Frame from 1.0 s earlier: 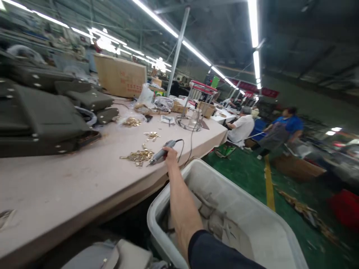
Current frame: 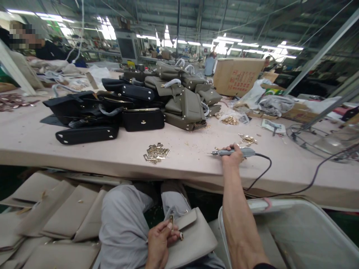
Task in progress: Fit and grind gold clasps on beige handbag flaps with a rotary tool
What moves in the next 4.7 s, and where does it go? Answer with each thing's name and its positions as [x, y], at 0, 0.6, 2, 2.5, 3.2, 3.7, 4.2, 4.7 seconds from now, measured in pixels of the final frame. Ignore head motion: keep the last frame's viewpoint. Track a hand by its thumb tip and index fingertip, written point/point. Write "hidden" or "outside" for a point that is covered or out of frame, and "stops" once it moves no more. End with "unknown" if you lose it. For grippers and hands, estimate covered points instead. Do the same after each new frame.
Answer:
grey corded rotary tool: [248, 155] [234, 154] [236, 154] [238, 154] [189, 193] [184, 197] [180, 203] [199, 180]
beige handbag with gold clasp: [192, 237] [192, 234] [193, 235] [192, 234] [188, 241] [186, 242] [185, 244] [184, 241]

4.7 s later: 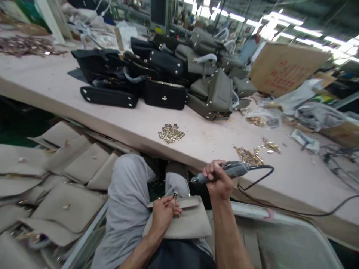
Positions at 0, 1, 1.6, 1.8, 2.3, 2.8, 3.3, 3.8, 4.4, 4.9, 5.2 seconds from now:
grey corded rotary tool: [221, 173] [258, 152] [257, 152] [257, 152] [261, 154] [213, 182] [202, 183] [203, 184] [205, 184] [204, 186] [203, 186]
right hand: [217, 165]/[219, 166] [260, 144]/[263, 152] [258, 144]/[260, 149] [258, 145]/[261, 150] [262, 146]/[265, 150] [209, 171]/[213, 174] [196, 173]/[199, 176] [195, 174]/[199, 176] [199, 175]/[203, 177] [198, 176]/[202, 178] [196, 177]/[200, 179]

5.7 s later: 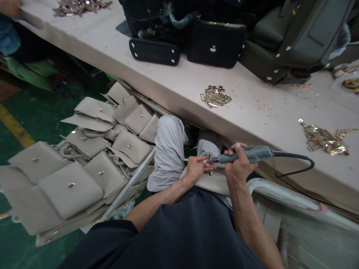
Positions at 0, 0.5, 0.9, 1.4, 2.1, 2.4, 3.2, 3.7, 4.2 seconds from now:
grey corded rotary tool: [243, 155] [240, 157] [234, 158] [240, 158] [241, 158] [242, 159] [234, 158] [230, 157] [227, 156]
right hand: [237, 144]/[239, 148] [227, 146]/[228, 150] [218, 149]/[222, 152] [223, 149]/[225, 152] [226, 148]/[228, 150] [227, 148]/[229, 151] [217, 150]/[221, 152] [214, 151]/[217, 152] [210, 153]/[212, 155]

